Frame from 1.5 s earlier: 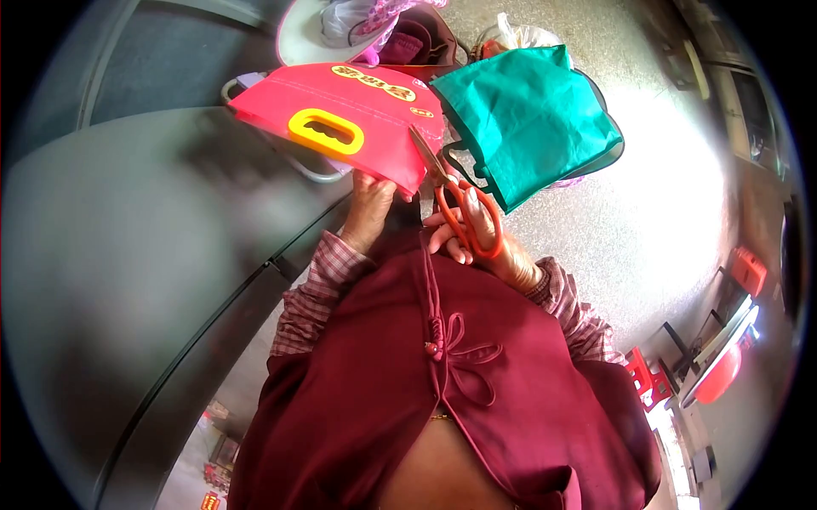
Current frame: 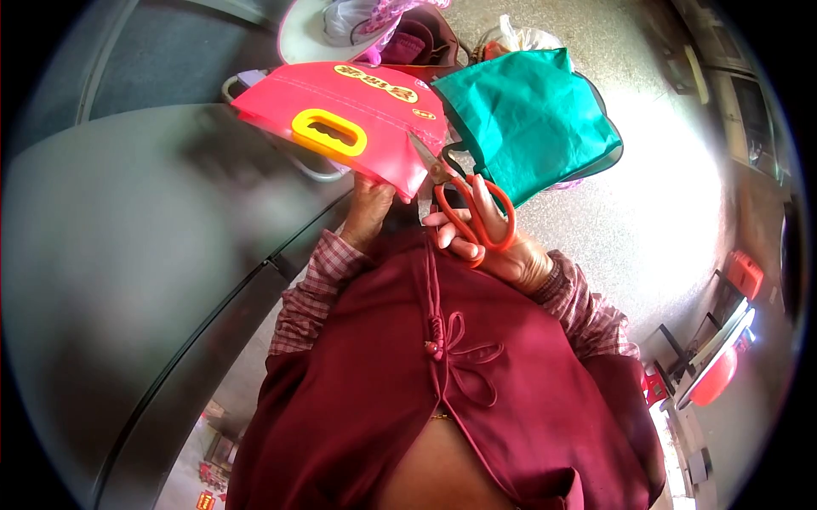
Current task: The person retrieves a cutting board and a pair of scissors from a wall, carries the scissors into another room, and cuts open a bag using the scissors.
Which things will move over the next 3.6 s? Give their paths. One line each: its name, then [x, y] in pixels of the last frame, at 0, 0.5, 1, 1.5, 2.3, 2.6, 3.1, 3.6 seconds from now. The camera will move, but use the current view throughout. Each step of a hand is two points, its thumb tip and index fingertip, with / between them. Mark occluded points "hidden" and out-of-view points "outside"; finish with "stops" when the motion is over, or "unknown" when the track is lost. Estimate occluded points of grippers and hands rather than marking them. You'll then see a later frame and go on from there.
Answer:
orange-handled scissors: [458, 199] [444, 195] [461, 198] [461, 192] [464, 185] [460, 180] [457, 145] [466, 183]
left hand: [400, 171]/[402, 160] [395, 181]/[403, 174] [401, 169]/[407, 168] [399, 172]/[401, 158] [405, 170]/[416, 172] [403, 172]/[415, 176] [400, 174]/[406, 163] [393, 168]/[394, 149]
right hand: [487, 178]/[428, 222] [461, 181]/[425, 214] [483, 184]/[437, 218] [480, 176]/[432, 215] [474, 171]/[439, 205] [471, 165]/[439, 198] [457, 151]/[443, 176] [489, 164]/[443, 219]

